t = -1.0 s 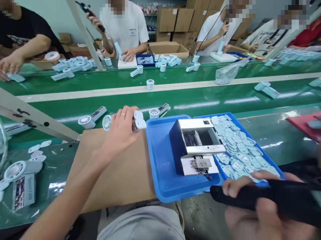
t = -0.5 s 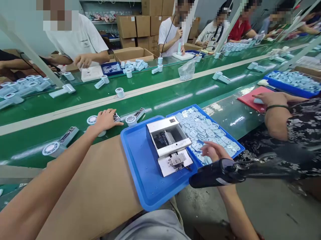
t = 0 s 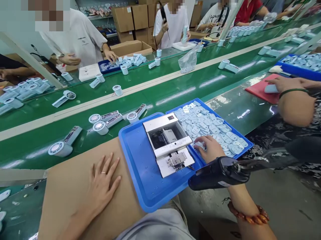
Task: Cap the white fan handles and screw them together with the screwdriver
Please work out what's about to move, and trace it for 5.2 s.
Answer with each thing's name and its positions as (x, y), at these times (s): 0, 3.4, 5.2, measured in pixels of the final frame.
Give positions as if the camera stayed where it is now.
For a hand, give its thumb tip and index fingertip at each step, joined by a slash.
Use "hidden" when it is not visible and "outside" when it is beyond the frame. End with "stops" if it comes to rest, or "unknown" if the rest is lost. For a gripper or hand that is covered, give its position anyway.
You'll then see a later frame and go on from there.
black electric screwdriver: (222, 174) (222, 174) (252, 191)
pale blue handle cap: (199, 145) hidden (128, 215)
left hand: (116, 175)/(119, 159) (138, 209)/(113, 204) (139, 227)/(122, 205)

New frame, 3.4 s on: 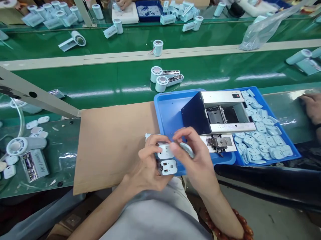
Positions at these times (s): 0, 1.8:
black electric screwdriver: (271, 186) (304, 188)
left hand: (170, 164)/(164, 152) (184, 178)/(167, 156)

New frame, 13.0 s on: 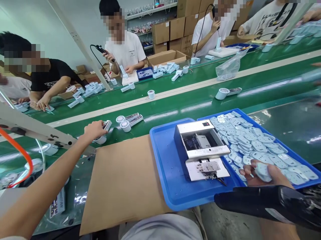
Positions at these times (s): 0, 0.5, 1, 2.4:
pair of white handheld fans: (102, 131) (104, 133) (128, 159) (154, 189)
pale blue handle cap: (262, 171) (224, 182) (179, 195) (159, 190)
left hand: (108, 130)/(103, 127) (114, 127)/(110, 124) (139, 165)/(123, 144) (176, 219)/(149, 185)

